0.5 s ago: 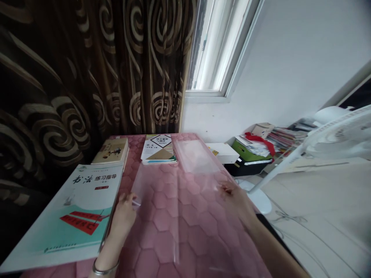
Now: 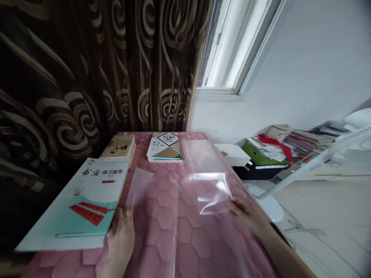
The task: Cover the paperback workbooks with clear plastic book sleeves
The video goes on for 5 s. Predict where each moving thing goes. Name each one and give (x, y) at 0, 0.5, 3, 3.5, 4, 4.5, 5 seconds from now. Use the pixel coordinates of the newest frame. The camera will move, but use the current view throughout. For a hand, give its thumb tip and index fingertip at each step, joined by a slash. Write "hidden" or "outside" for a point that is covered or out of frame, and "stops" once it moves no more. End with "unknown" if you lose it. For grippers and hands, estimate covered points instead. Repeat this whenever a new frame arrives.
clear plastic book sleeve: (177, 220) (179, 219) (178, 209) stops
white and tan Chinese workbook: (164, 144) (164, 144) (159, 145) (166, 192) (180, 195) (211, 219) (211, 214)
left hand: (124, 219)/(127, 209) (140, 211)/(145, 198) (174, 226)/(177, 204) (147, 200)/(146, 194) (155, 204)/(152, 193) (186, 231)/(184, 208) (186, 227)/(184, 206)
right hand: (228, 199)/(230, 204) (218, 186)/(219, 193) (166, 157)/(162, 157) unknown

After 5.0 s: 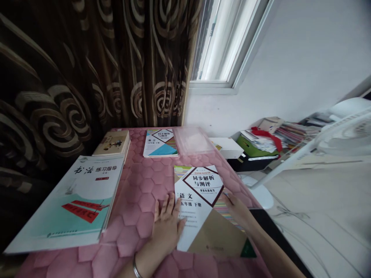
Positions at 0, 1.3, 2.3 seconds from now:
white and tan Chinese workbook: (206, 205) (201, 198) (195, 192)
left hand: (182, 219)/(180, 198) (177, 211)/(176, 194) (176, 208)/(172, 190)
right hand: (222, 194)/(219, 200) (216, 178)/(212, 182) (210, 178)/(214, 185)

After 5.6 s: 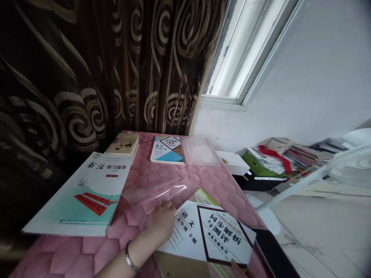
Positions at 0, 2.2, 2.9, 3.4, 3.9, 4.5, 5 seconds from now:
clear plastic book sleeve: hidden (169, 188) (178, 180) (176, 183) (183, 178) stops
white and tan Chinese workbook: hidden (179, 234) (182, 227) (182, 229) (181, 229) stops

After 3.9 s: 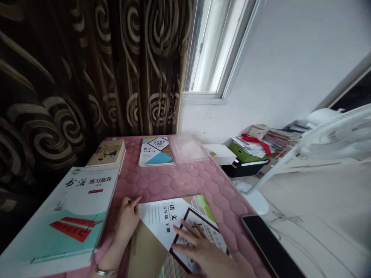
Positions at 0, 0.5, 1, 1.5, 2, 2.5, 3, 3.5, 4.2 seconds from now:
clear plastic book sleeve: (168, 192) (168, 192) (168, 192) (168, 192) (168, 192) (167, 177) (160, 167) (147, 171) (147, 167)
white and tan Chinese workbook: (177, 236) (177, 236) (175, 240) (178, 234) (176, 228) (177, 226) (179, 221) (176, 225) (176, 224)
left hand: (135, 204)/(140, 197) (135, 205)/(140, 197) (135, 205)/(140, 198) (130, 199)/(136, 204) (136, 200)/(139, 203) (140, 176)/(138, 175) (139, 176)/(140, 179) (140, 189)/(142, 176) (143, 187)/(143, 179)
right hand: outside/(171, 248) outside/(168, 261) (184, 267)/outside (179, 189)/(179, 192) (147, 203)/(145, 191) (151, 199)/(150, 191) (152, 196)/(151, 188) (140, 215)/(140, 197) (141, 210)/(140, 195)

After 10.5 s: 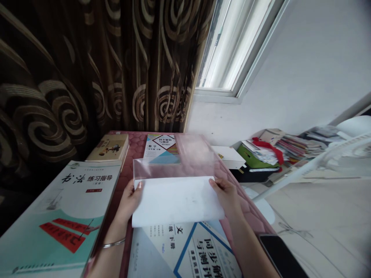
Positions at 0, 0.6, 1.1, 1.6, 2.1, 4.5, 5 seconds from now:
white and tan Chinese workbook: (179, 229) (179, 230) (179, 230) (180, 230) (180, 230) (183, 231) (184, 236)
left hand: (144, 182)/(144, 181) (146, 184)/(145, 179) (146, 185)/(144, 179) (146, 185)/(145, 182) (146, 186)/(144, 180) (145, 184)/(142, 184) (142, 190)/(137, 189)

